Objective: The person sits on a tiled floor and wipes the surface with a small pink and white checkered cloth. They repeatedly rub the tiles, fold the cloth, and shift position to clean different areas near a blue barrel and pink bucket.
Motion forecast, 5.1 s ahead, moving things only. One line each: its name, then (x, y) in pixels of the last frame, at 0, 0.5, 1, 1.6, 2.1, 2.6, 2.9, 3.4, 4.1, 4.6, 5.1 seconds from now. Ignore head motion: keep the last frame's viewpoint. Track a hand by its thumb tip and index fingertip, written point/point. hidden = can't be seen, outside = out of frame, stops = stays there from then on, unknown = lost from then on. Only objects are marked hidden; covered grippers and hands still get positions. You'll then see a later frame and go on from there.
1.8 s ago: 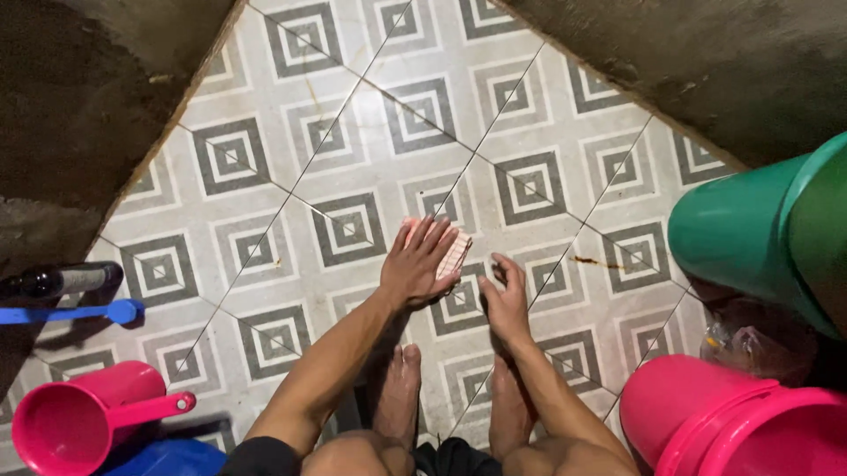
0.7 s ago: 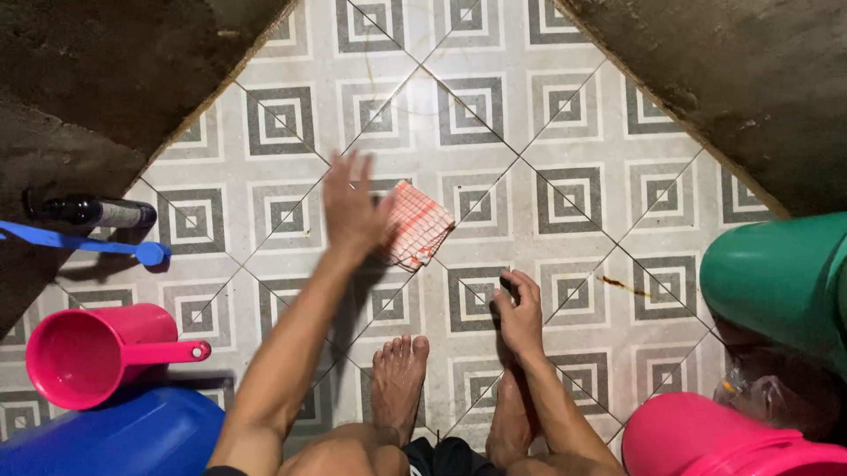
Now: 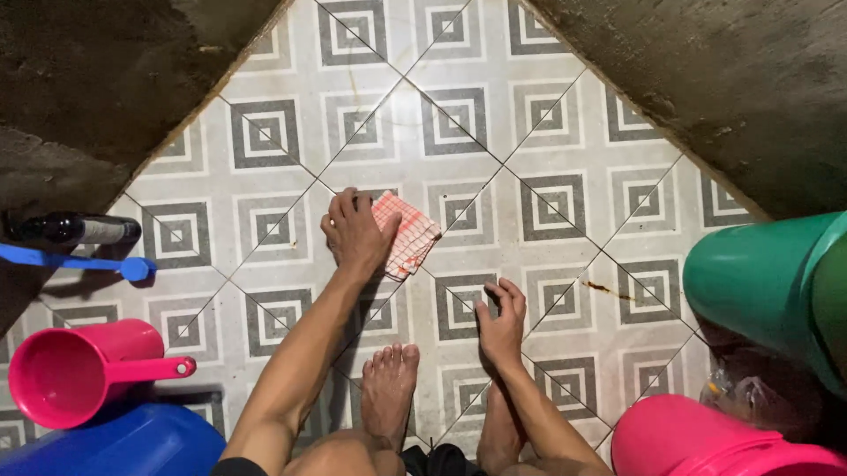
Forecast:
pink and white checkered cloth: (404, 234) (386, 238) (357, 217) (365, 215) (408, 182) (401, 175) (397, 171) (350, 127) (345, 158) (469, 252) (389, 170)
left hand: (400, 220)/(369, 197) (390, 215)/(370, 207) (386, 195)/(353, 162) (350, 200)/(333, 200) (390, 166)/(367, 133) (440, 199)/(415, 152) (418, 198)/(414, 166) (350, 160)/(355, 141) (342, 166)/(350, 161) (409, 206)/(404, 177) (336, 194)/(334, 179)
right hand: (478, 305)/(486, 287) (479, 306)/(484, 289) (475, 310)/(479, 293) (472, 311)/(474, 295) (471, 312)/(473, 297) (474, 312)/(474, 295) (474, 311)/(473, 297) (471, 311)/(471, 296) (472, 298)/(479, 282) (478, 243)/(473, 246) (401, 152)/(399, 162)

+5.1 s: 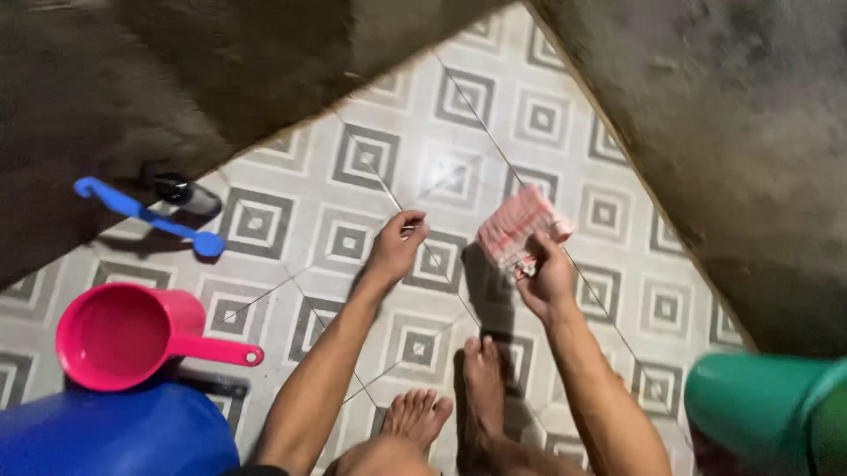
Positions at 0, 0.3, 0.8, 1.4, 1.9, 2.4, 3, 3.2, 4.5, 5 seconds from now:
pink and white checkered cloth: (521, 229) (459, 165) (399, 171) (332, 217) (334, 244) (364, 204) (340, 236) (334, 227) (288, 209) (249, 333)
pink plastic water dipper: (130, 336) (130, 336) (130, 336) (130, 336) (130, 336) (130, 336) (130, 336) (130, 336) (99, 334) (129, 361)
left hand: (426, 227)/(424, 213) (296, 230)/(292, 217) (315, 293)/(306, 280) (321, 302)/(305, 288) (323, 308)/(310, 297) (385, 315)/(388, 311) (359, 315)/(355, 312) (353, 316)/(350, 311) (214, 385)/(207, 378) (216, 416)/(252, 396)
right hand: (533, 217)/(526, 224) (456, 176)/(469, 133) (391, 187)/(402, 187) (351, 239)/(332, 220) (358, 278)/(322, 259) (379, 204)/(376, 174) (363, 270)/(327, 252) (351, 233)/(342, 233) (300, 203)/(308, 203) (277, 351)/(248, 341)

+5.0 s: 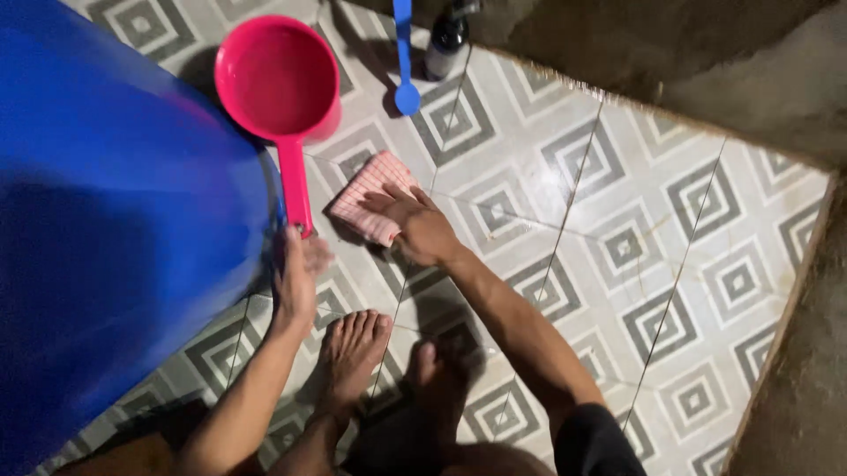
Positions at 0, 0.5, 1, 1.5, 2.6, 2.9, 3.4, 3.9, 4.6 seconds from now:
pink and white checkered cloth: (376, 197) (438, 170) (467, 172) (363, 203) (349, 244) (340, 246) (333, 275) (430, 200) (320, 294)
left hand: (290, 231)/(320, 242) (321, 269)/(307, 246) (349, 274)/(348, 251) (322, 310)/(321, 295) (312, 331)/(299, 288) (311, 329)/(300, 287) (303, 335)/(278, 285) (308, 329)/(284, 285) (297, 347)/(275, 291)
right hand: (384, 236)/(365, 201) (446, 184)/(446, 161) (478, 202)/(484, 197) (375, 238)/(354, 206) (353, 285)/(328, 259) (358, 272)/(337, 247) (336, 322)/(313, 293) (431, 209)/(415, 196) (335, 341)/(305, 321)

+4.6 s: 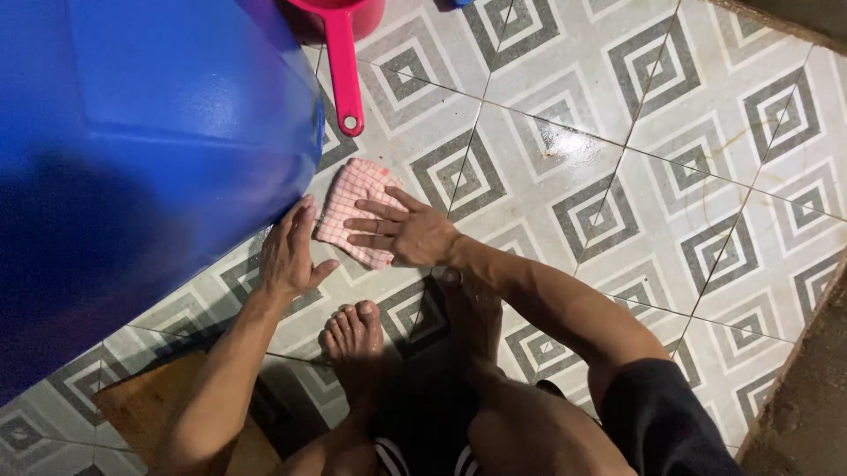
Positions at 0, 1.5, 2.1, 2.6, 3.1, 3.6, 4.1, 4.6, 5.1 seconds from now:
pink and white checkered cloth: (361, 212) (489, 229) (476, 155) (481, 212) (504, 225) (511, 234) (510, 223) (504, 221) (504, 215)
left hand: (339, 265)/(315, 205) (390, 257)/(384, 215) (414, 238)/(408, 203) (415, 239)/(410, 207) (445, 238)/(461, 223) (507, 253)/(506, 247) (477, 210)/(470, 170) (450, 196)/(445, 167) (432, 203)/(425, 174)
right hand: (378, 261)/(347, 240) (502, 262)/(473, 247) (482, 197)/(454, 180) (488, 266)/(462, 235) (501, 269)/(489, 243) (489, 279)/(491, 252) (553, 237)/(592, 203) (450, 236)/(473, 183) (477, 239)/(490, 206)

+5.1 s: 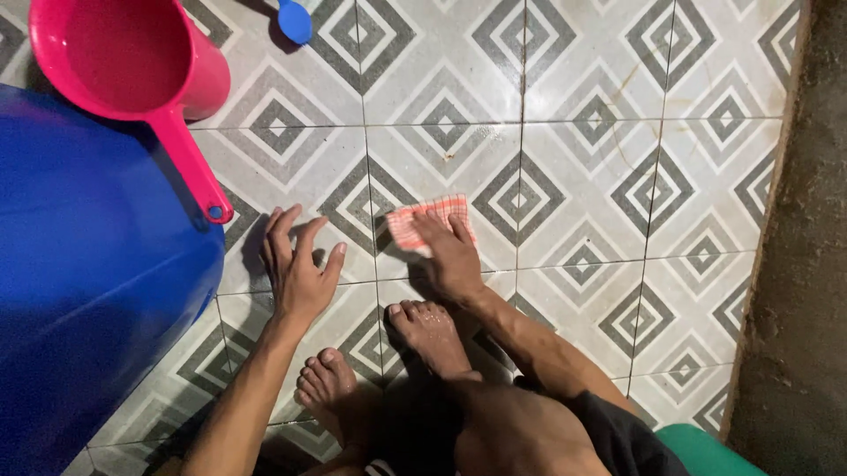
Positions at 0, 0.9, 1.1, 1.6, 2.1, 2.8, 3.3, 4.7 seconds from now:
pink and white checkered cloth: (429, 225) (436, 181) (442, 192) (456, 166) (450, 174) (449, 140) (456, 140) (477, 147)
left hand: (343, 245)/(324, 221) (404, 212)/(393, 181) (419, 191)/(409, 149) (433, 151)/(426, 116) (426, 160)/(421, 144) (411, 148)/(397, 113) (387, 173)/(382, 148) (386, 178)/(374, 150)
right hand: (412, 256)/(412, 220) (419, 218)/(424, 179) (470, 174)/(478, 139) (496, 157)/(521, 115) (484, 158)/(491, 144) (412, 174)/(435, 115) (417, 175)/(420, 144) (491, 118)/(504, 80)

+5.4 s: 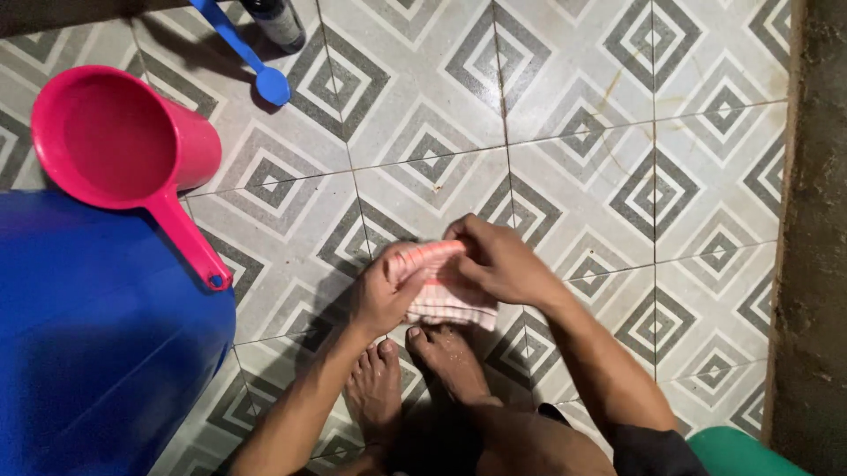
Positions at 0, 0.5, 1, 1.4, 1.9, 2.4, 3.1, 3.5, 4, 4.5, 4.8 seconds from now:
pink and white checkered cloth: (443, 280) (412, 263) (413, 276) (378, 188) (379, 178) (391, 201) (354, 138) (359, 136) (372, 145) (413, 177) (414, 175)
left hand: (422, 275)/(413, 248) (410, 277)/(401, 242) (401, 264)/(393, 255) (342, 183)/(326, 153) (381, 208)/(365, 165) (362, 199)/(356, 186) (378, 189)/(348, 129) (368, 187)/(350, 132) (355, 171)/(352, 155) (397, 181)/(383, 147) (405, 219)/(400, 181)
right hand: (456, 266)/(448, 240) (415, 272)/(416, 232) (437, 272)/(448, 254) (413, 181)/(412, 127) (375, 185)/(377, 141) (400, 190)/(394, 171) (372, 144)/(367, 101) (370, 157)/(373, 111) (414, 159)/(413, 148) (433, 167)/(443, 128) (415, 195)/(418, 157)

